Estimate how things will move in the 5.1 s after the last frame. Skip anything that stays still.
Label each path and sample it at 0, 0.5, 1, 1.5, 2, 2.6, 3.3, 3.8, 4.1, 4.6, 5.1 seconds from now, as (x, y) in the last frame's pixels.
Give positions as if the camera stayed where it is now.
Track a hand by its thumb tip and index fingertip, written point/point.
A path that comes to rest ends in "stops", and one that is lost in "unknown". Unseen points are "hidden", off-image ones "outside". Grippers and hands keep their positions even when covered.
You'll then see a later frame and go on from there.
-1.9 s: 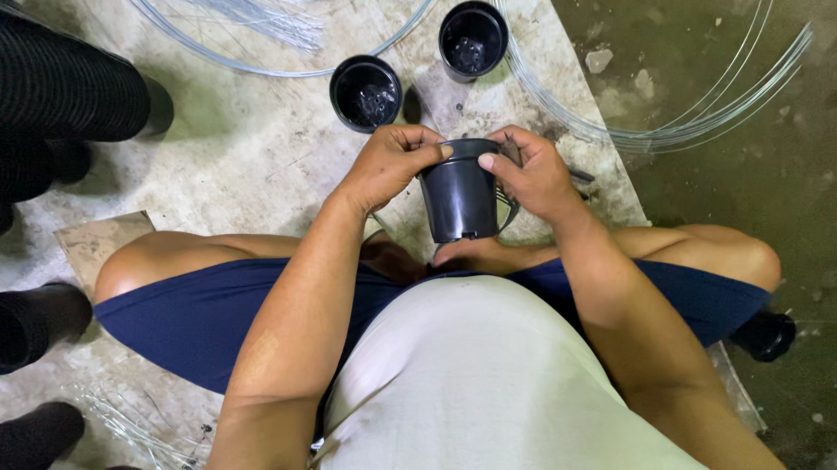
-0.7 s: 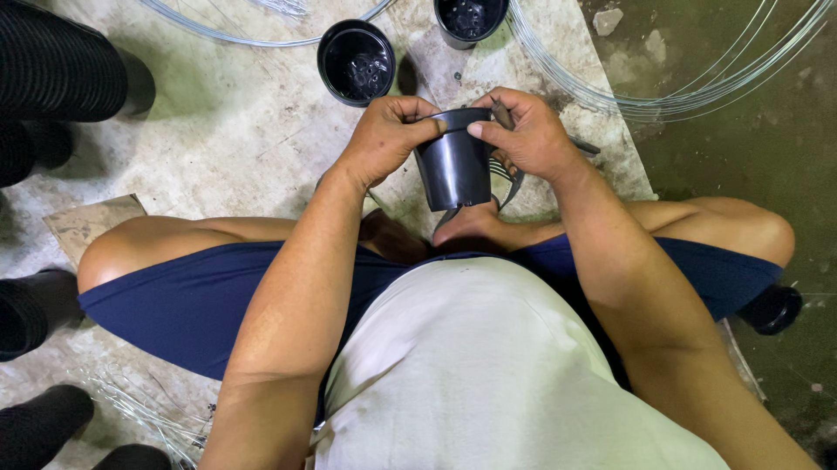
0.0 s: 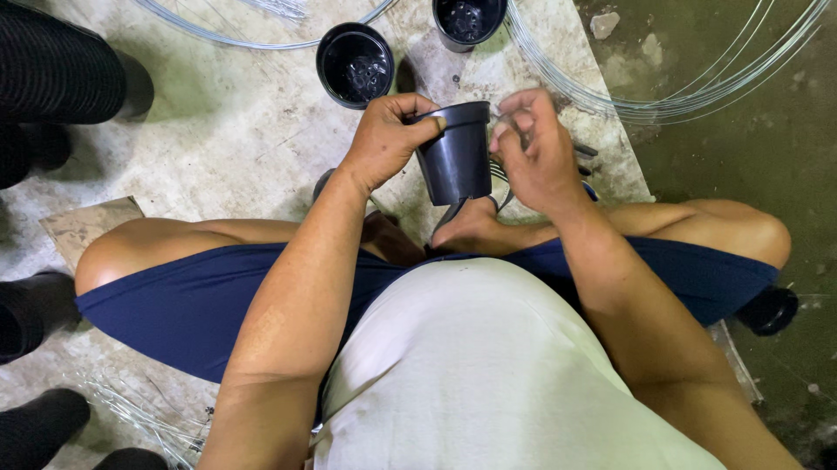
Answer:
black plastic pot: (454, 153) (452, 158) (451, 159) (448, 162) (445, 160) (444, 155) (437, 150) (431, 153) (434, 155) (425, 120) (394, 24)
pointed metal awl: (511, 125) (491, 139) (489, 139) (486, 141) (483, 145) (480, 143) (475, 150) (463, 152) (468, 153) (467, 159) (632, 80)
left hand: (441, 124)/(444, 120) (445, 130)/(447, 125) (445, 130)/(446, 128) (444, 133)/(445, 131) (443, 132)/(443, 132) (442, 131)/(441, 128) (447, 139)/(452, 126) (445, 147)/(449, 136) (446, 151)/(442, 127) (445, 179)/(429, 178) (452, 73)/(437, 68)
right hand: (504, 129)/(504, 104) (469, 142)/(469, 124) (469, 143)/(468, 125) (467, 146)/(469, 130) (467, 149)/(469, 133) (467, 149)/(471, 132) (468, 155)/(472, 138) (457, 158)/(467, 143) (460, 152)/(466, 138) (480, 163)/(471, 163) (595, 75)/(604, 56)

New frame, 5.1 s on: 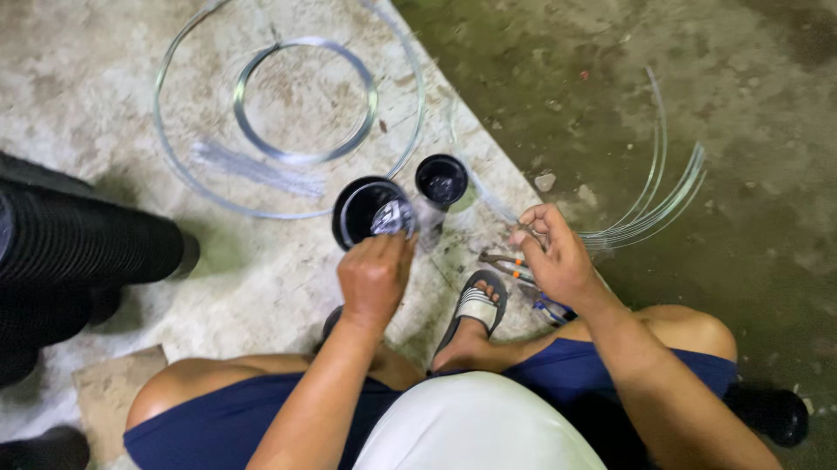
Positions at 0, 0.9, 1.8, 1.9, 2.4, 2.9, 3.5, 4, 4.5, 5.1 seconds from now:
black plastic pot: (373, 215) (452, 270) (433, 253) (433, 252) (432, 254) (432, 256) (420, 260) (420, 270) stops
pointed metal awl: (534, 234) hidden (479, 277) (479, 278) (477, 277) (477, 279) (470, 271) (449, 283) stops
left hand: (413, 240)/(403, 237) (415, 254)/(423, 243) (394, 240)/(404, 243) (393, 240)/(396, 234) (436, 293)/(431, 286) (431, 297)/(431, 290) (425, 285)/(422, 279) (418, 275)/(415, 268) stops
right hand: (509, 232)/(512, 221) (484, 237)/(472, 270) (468, 245)/(458, 259) (468, 245)/(457, 259) (466, 247)/(462, 262) (465, 248)/(458, 265) (468, 252)/(456, 257) (435, 283)/(434, 269) stops

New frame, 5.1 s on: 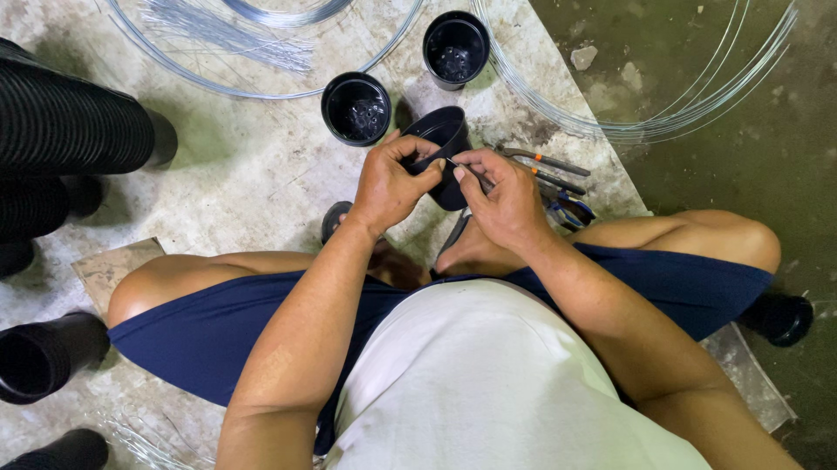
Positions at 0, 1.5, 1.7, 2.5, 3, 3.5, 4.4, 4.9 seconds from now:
black plastic pot: (439, 155) (448, 139) (469, 147) (457, 50) stops
black plastic pot: (356, 108) (356, 108) (356, 108) (354, 107) (352, 105) (336, 88) (428, 171) (430, 175)
pointed metal awl: (475, 175) (541, 171) (511, 158) (517, 150) (489, 168) (494, 159) (485, 184) (484, 185)
left hand: (442, 167)/(437, 158) (449, 184)/(463, 172) (467, 191)/(483, 172) (378, 140)/(376, 140) (367, 139)/(373, 143) (357, 120)/(358, 117) (412, 149)/(416, 139) (421, 152)/(425, 143)
right hand: (458, 174)/(457, 161) (539, 163)/(528, 166) (498, 164)/(495, 160) (501, 150)/(497, 148) (474, 172)/(473, 169) (475, 160)/(469, 159) (460, 192)/(462, 172) (462, 192)/(464, 173)

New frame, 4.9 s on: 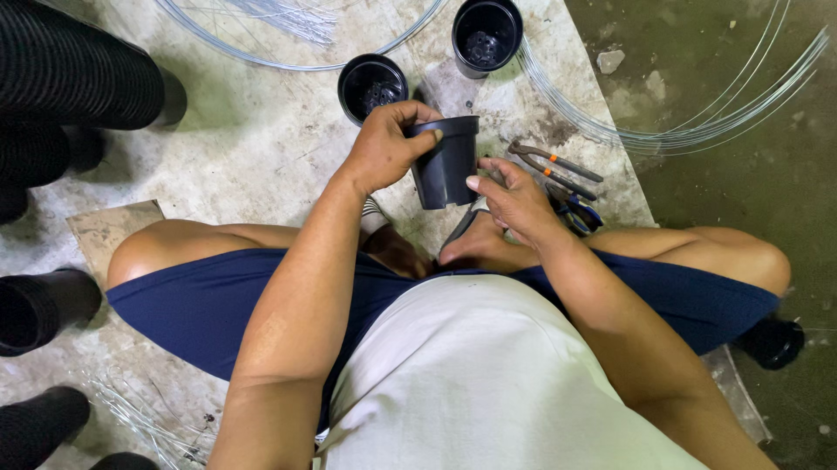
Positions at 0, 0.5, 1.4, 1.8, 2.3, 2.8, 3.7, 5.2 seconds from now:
pointed metal awl: (496, 176) (498, 174) (503, 159) (489, 163) (478, 163) (475, 163) (474, 165) (469, 162)
left hand: (438, 135)/(443, 126) (439, 142)/(446, 129) (442, 145)/(449, 132) (443, 148)/(450, 135) (446, 152)/(452, 139) (445, 154)/(451, 142) (441, 156)/(449, 144) (452, 162)/(457, 142)
right hand: (473, 182)/(475, 163) (476, 180)/(477, 163) (497, 159)/(491, 150) (476, 163)/(474, 150) (464, 163)/(465, 151) (463, 165)/(463, 150) (460, 166)/(463, 153) (461, 161)/(469, 149)

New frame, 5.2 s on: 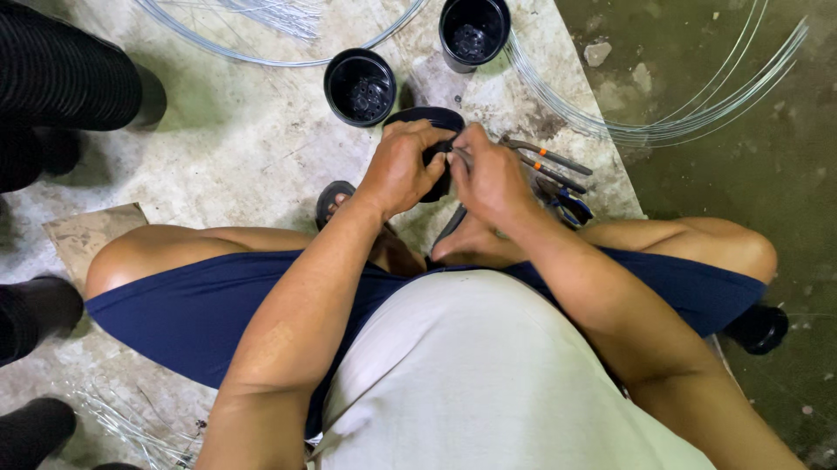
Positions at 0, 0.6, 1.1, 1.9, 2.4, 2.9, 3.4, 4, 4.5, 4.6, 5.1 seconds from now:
black plastic pot: (429, 151) (453, 146) (469, 144) (462, 125) (464, 122) (461, 124) (459, 126) (457, 127) (455, 128) (445, 125) (447, 144)
pointed metal awl: (462, 157) (562, 141) (523, 165) (519, 140) (518, 139) (512, 141) (510, 141) (507, 138) (509, 138) (508, 137) (476, 159)
left hand: (445, 158)/(449, 137) (446, 144)/(453, 120) (446, 131)/(446, 105) (454, 171)/(468, 165) (444, 172)/(449, 158) (449, 173)/(452, 162) (448, 176)/(451, 164) (448, 175)/(450, 167) (448, 175)/(448, 166) (446, 167)/(443, 160) (443, 144)/(440, 140)
right hand: (454, 156)/(462, 143) (540, 136)/(543, 136) (477, 188)/(511, 136) (493, 140)/(495, 137) (495, 138)/(498, 134) (492, 140)/(495, 128) (490, 142)/(490, 136) (488, 143)/(485, 138) (487, 140)/(485, 132) (494, 136)/(492, 128) (461, 159)/(462, 144)

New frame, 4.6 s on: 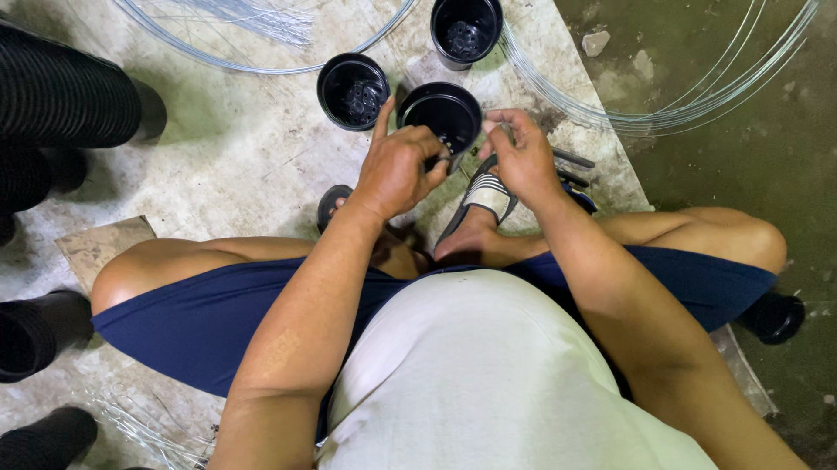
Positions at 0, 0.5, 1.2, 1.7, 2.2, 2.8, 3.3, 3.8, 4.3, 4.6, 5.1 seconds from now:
black plastic pot: (439, 123) (442, 142) (440, 141) (425, 147) (427, 162) (446, 165) (484, 108) (473, 16) stops
pointed metal awl: (505, 132) (471, 156) (470, 156) (464, 163) (458, 178) hidden hidden (535, 85) (494, 163) (480, 174) (481, 173)
left hand: (442, 166)/(440, 158) (438, 142)/(435, 138) (438, 146)/(436, 140) (440, 157)/(440, 148) (445, 174)/(449, 168) (464, 185)/(468, 175) (477, 162)/(482, 131) (380, 131)/(375, 123) (380, 124)/(377, 125) (378, 119)/(375, 126) (369, 111)/(368, 109)
right hand: (490, 131)/(489, 123) (456, 157)/(456, 142) (454, 157)/(457, 143) (456, 168)/(461, 155) (451, 182)/(463, 167) (515, 193)/(509, 191) (512, 130)/(514, 123) (515, 79)/(510, 69) (477, 169)/(473, 162) (463, 180)/(461, 174) (467, 178)/(466, 169)

